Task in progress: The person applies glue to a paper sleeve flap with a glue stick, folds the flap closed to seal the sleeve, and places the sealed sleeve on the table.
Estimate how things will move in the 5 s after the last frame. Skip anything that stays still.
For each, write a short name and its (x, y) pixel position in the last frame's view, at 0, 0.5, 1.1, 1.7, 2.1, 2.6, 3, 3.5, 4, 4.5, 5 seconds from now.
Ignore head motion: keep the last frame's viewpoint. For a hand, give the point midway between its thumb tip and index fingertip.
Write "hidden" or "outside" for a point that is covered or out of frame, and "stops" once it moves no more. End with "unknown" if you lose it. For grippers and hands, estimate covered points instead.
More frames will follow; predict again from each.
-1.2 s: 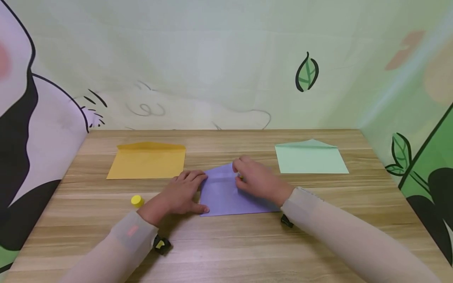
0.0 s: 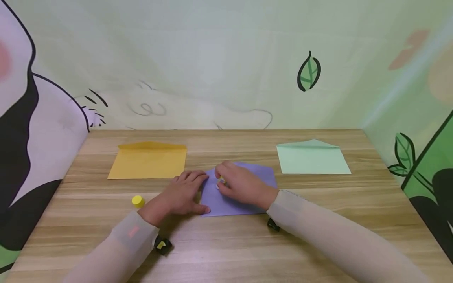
yellow glue stick: (222, 182) (218, 182) (226, 182) (241, 179) (249, 179) (264, 176) (273, 175) (276, 173) (265, 174) (248, 175) (231, 176)
right hand: (217, 179) (213, 180) (223, 178) (237, 177) (245, 177) (260, 174) (267, 172) (270, 172) (259, 172) (243, 173) (227, 174)

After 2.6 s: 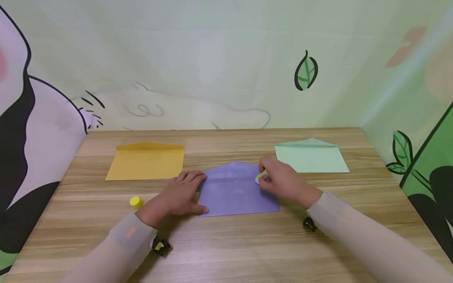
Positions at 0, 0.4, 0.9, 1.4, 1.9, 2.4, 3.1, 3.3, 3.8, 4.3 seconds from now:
yellow glue stick: (262, 175) (271, 174) (274, 173) (263, 173) (246, 174) (229, 176) (212, 178) (212, 178) (227, 176) (244, 174)
right hand: (257, 173) (265, 172) (268, 171) (257, 172) (241, 173) (225, 174) (210, 176) (210, 177) (223, 175) (240, 172)

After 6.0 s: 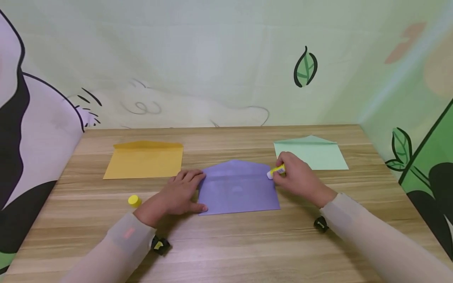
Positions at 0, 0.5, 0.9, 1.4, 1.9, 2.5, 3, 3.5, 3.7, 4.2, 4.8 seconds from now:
yellow glue stick: (277, 170) (280, 170) (282, 166) (282, 165) (280, 165) (280, 164) (279, 165) (284, 161) (289, 161) (294, 161) (292, 164)
right hand: (272, 169) (273, 169) (274, 166) (276, 163) (274, 164) (271, 162) (271, 163) (277, 160) (281, 159) (285, 159) (283, 162)

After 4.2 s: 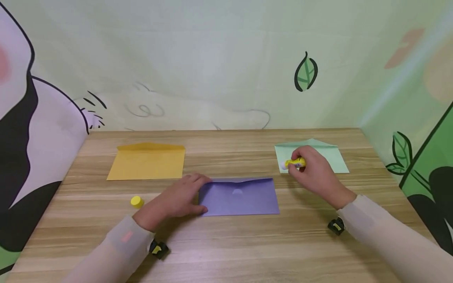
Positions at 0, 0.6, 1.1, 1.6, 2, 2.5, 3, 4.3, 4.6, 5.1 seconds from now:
left hand: (209, 190) (211, 191) (216, 193) (221, 192) (225, 191) (230, 188) (244, 188) (260, 187) (258, 185) (240, 190)

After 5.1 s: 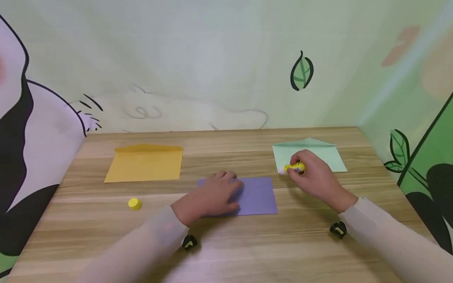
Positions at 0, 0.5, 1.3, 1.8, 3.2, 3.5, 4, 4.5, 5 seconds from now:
purple paper envelope: (237, 197) (237, 197) (235, 196) (234, 195) (231, 166) (232, 163) stops
yellow glue stick: (292, 167) (291, 172) (290, 174) stops
left hand: (238, 190) (217, 201) (215, 195) (214, 196) (213, 168) (214, 164) (213, 163) (198, 168) (189, 182)

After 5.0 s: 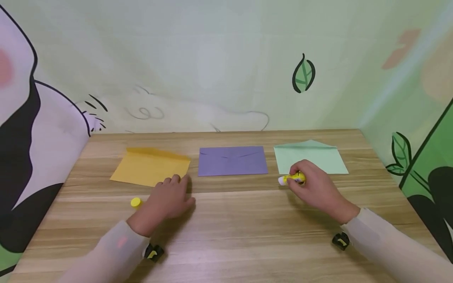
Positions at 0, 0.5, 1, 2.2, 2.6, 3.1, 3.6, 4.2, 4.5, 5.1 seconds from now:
yellow paper envelope: (151, 167) (155, 170) (158, 176) (181, 192) (185, 196) (202, 204) (215, 203) (224, 203) (225, 203) (233, 203)
left hand: (191, 183) (188, 191) (191, 199) (205, 201) (190, 201) (206, 210) (216, 215) (224, 214) (205, 207) (205, 207)

